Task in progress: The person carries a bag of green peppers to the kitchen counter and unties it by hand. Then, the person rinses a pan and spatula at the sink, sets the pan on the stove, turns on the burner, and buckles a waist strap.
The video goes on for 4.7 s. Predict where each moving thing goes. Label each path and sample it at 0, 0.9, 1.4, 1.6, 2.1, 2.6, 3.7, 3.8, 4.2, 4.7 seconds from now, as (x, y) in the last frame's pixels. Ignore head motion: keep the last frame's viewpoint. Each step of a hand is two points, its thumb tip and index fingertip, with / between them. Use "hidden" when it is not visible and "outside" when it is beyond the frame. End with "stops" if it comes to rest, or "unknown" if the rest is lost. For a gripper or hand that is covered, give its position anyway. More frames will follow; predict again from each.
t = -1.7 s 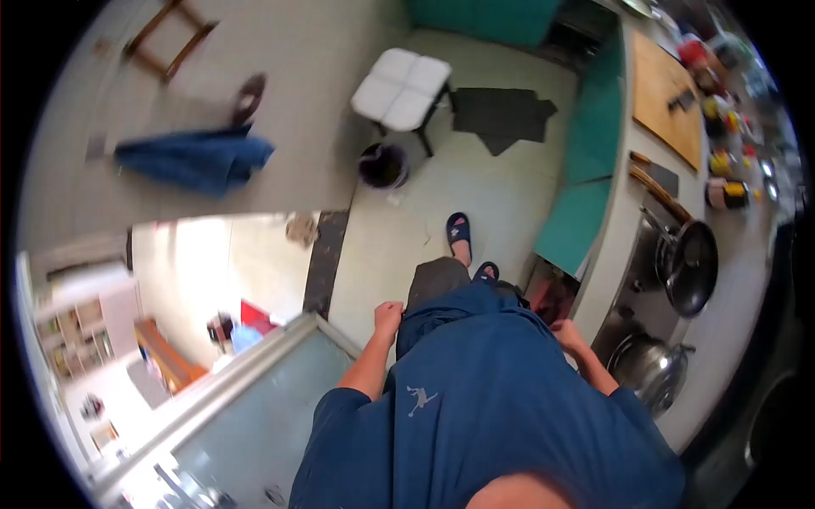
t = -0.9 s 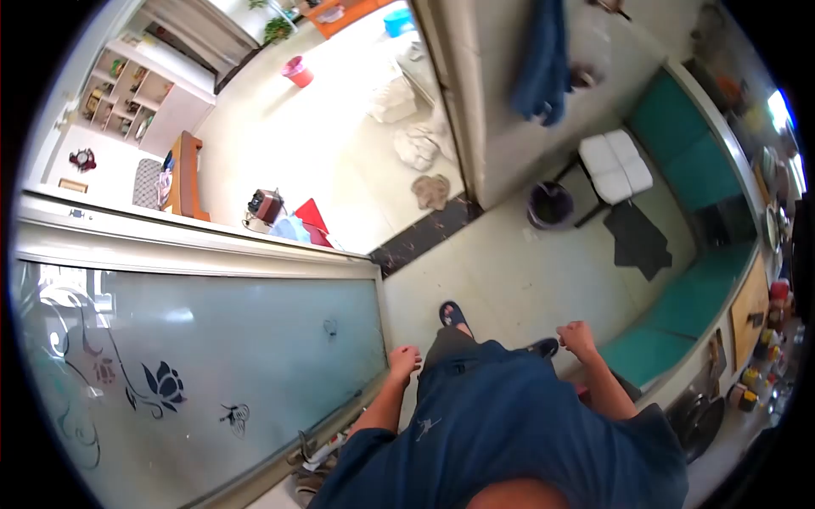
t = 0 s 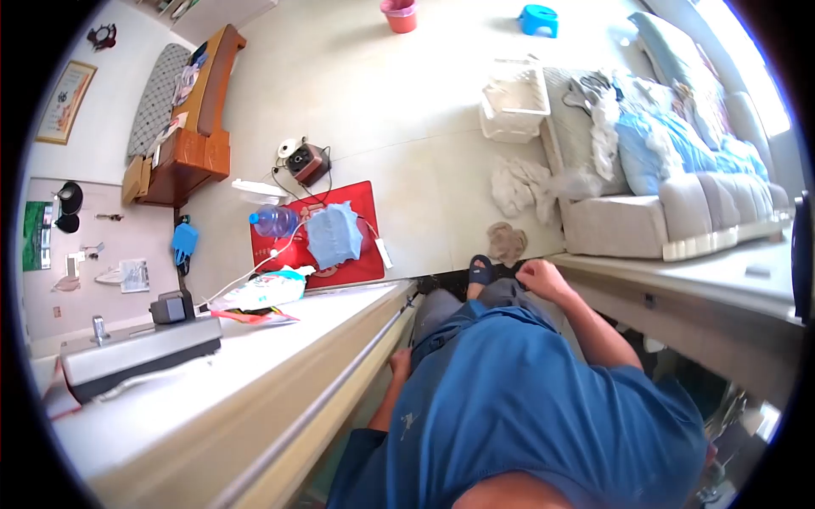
left hand: (410, 345)/(411, 348) (323, 83)/(324, 86) (392, 20)/(392, 22) (396, 8)/(394, 14) outside outside outside outside outside outside
right hand: (520, 276)/(523, 277) (494, 70)/(498, 77) outside outside outside outside outside outside outside outside

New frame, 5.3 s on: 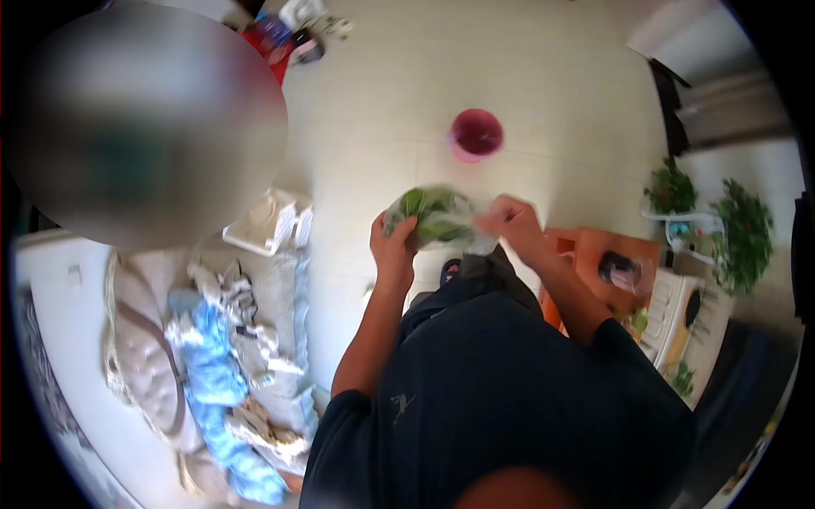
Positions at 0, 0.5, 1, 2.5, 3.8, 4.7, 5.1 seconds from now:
clear plastic bag of green peppers: (430, 215) (346, 81) (209, 107) (86, 186) (82, 291) (91, 334) (97, 335)
left hand: (409, 216)/(399, 208) (341, 137)/(327, 118) (218, 115)/(223, 114) (89, 182)/(89, 185) (86, 282)/(88, 283) (91, 328)/(92, 328) (98, 329)/(100, 328)
right hand: (478, 220)/(498, 227) (343, 105)/(353, 92) (221, 98)/(212, 91) (86, 178)/(87, 180) (81, 283)/(81, 286) (90, 325)/(90, 325) (95, 326)/(94, 326)

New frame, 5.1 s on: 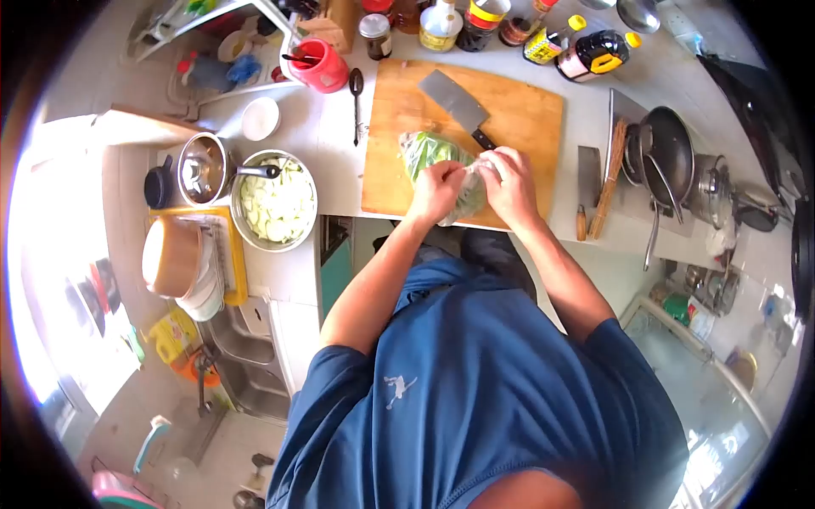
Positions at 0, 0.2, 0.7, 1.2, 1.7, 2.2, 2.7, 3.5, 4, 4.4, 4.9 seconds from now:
clear plastic bag of green peppers: (437, 165) (435, 162) (440, 162) (439, 164) (432, 164) (428, 167) (432, 169) (437, 173) (430, 170) (433, 166) (420, 160)
left hand: (461, 170)/(462, 170) (460, 165)/(466, 165) (472, 169)/(475, 167) (471, 177)/(470, 174) (454, 183)/(456, 185) (446, 186)/(450, 186) (450, 193)/(452, 188) (448, 184)/(448, 182) (448, 196)/(445, 181) (441, 189)/(444, 179) (434, 202)/(421, 148)
right hand: (485, 168)/(486, 157) (480, 166)/(481, 159) (486, 162)/(485, 160) (483, 174)/(482, 172) (466, 182)/(462, 179) (454, 187)/(456, 182) (462, 197)/(460, 192) (478, 184)/(482, 166) (465, 180)/(466, 175) (473, 181)/(473, 178) (538, 163)/(537, 157)

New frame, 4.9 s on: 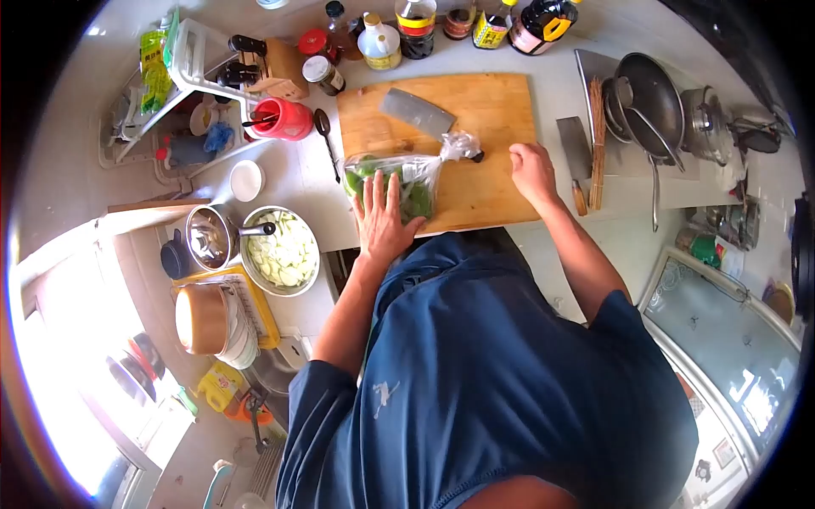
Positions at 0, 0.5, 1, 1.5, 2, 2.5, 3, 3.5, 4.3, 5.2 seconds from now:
clear plastic bag of green peppers: (396, 185) (391, 195) (405, 184) (408, 189) (410, 191) (407, 192) (407, 193) (401, 196) (394, 197) (412, 179)
black-handled cleaver: (427, 116) (423, 114) (520, 135) (441, 151) (463, 119) (440, 136) (492, 108) (484, 87) stops
left hand: (420, 220)/(393, 173) (368, 197)/(344, 206) (393, 182)/(375, 187) (404, 197)/(376, 198) (402, 200)/(378, 204) (400, 204)/(381, 207) (392, 207)/(372, 210) (382, 204)/(363, 191) (426, 174)/(425, 166) (407, 204)/(418, 183)
right hand: (514, 152)/(512, 146) (457, 154)/(455, 137) (525, 168)/(525, 178) (455, 174)/(464, 177) (483, 155)/(483, 166) (455, 162)/(466, 173) (506, 139)/(515, 146) (444, 193)/(453, 182) (445, 175)/(452, 176) (459, 178)/(455, 171)

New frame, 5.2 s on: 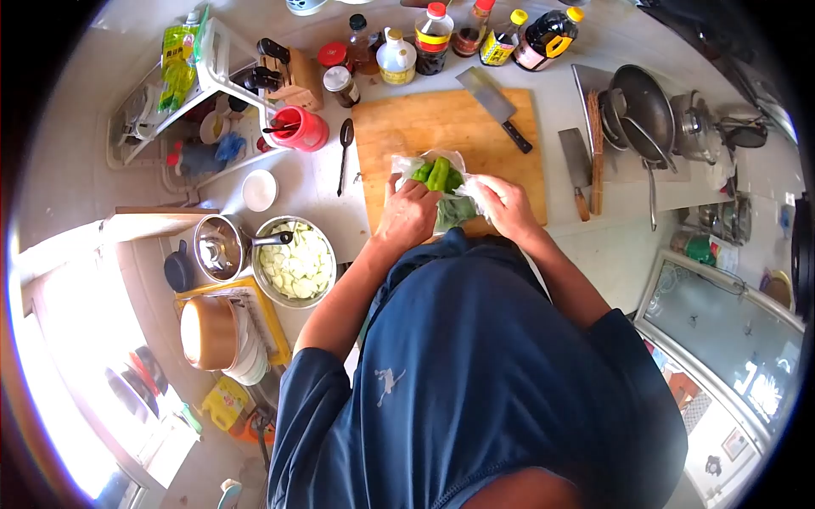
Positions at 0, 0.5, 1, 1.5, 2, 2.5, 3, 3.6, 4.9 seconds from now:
clear plastic bag of green peppers: (436, 186) (422, 190) (431, 201) (432, 206) (438, 201) (432, 199) (429, 204) (328, 178) (328, 178)
torn knot of clear plastic: hidden hidden hidden (531, 192) (534, 246) (501, 240) (475, 233) (454, 217) (593, 355)
left hand: (429, 211)/(439, 190) (456, 230)/(448, 211) (419, 250)/(420, 249) (422, 255)/(420, 251) (445, 237)/(444, 227) (438, 215)/(420, 177) (396, 197)/(385, 194) (391, 215)/(386, 204) (581, 319)/(576, 310)
right hand: (480, 184)/(475, 179) (466, 207)/(459, 202) (518, 176)/(511, 179) (533, 184)/(535, 183) (538, 240)/(532, 235) (487, 225)/(491, 224) (464, 203)/(459, 204) (450, 198)/(449, 189) (591, 349)/(587, 348)

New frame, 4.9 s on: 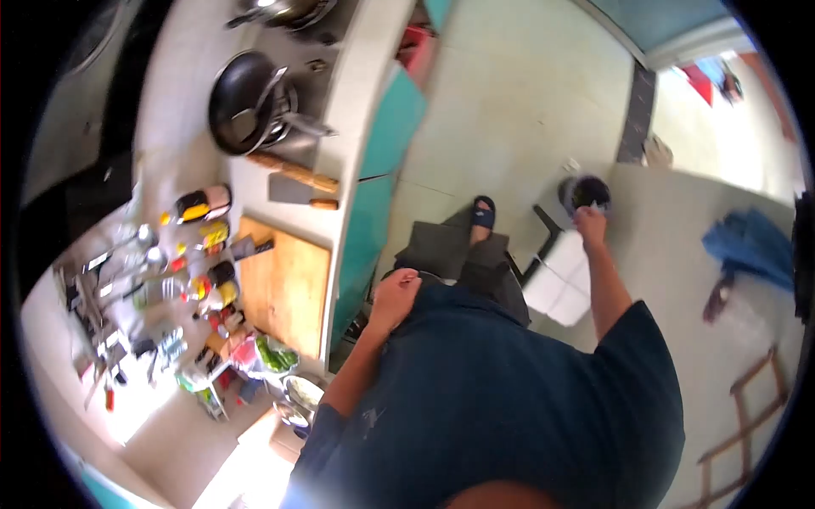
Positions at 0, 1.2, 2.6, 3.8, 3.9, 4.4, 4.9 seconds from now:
wooden-handled cleaver: (298, 192) (298, 192) (235, 320) (217, 392) (217, 388) (210, 379) (209, 372)
left hand: (417, 281)/(413, 274) (338, 223)/(341, 224) (247, 339)/(241, 346) (222, 404)/(221, 409) (220, 399)/(219, 404) (203, 390)/(202, 390) (197, 382)/(194, 382)
right hand: (576, 209)/(574, 212) (295, 137)/(308, 136) (302, 115)/(323, 117) (319, 102)/(351, 94) (319, 103)/(350, 94) (317, 107)/(347, 99) (315, 110)/(342, 108)

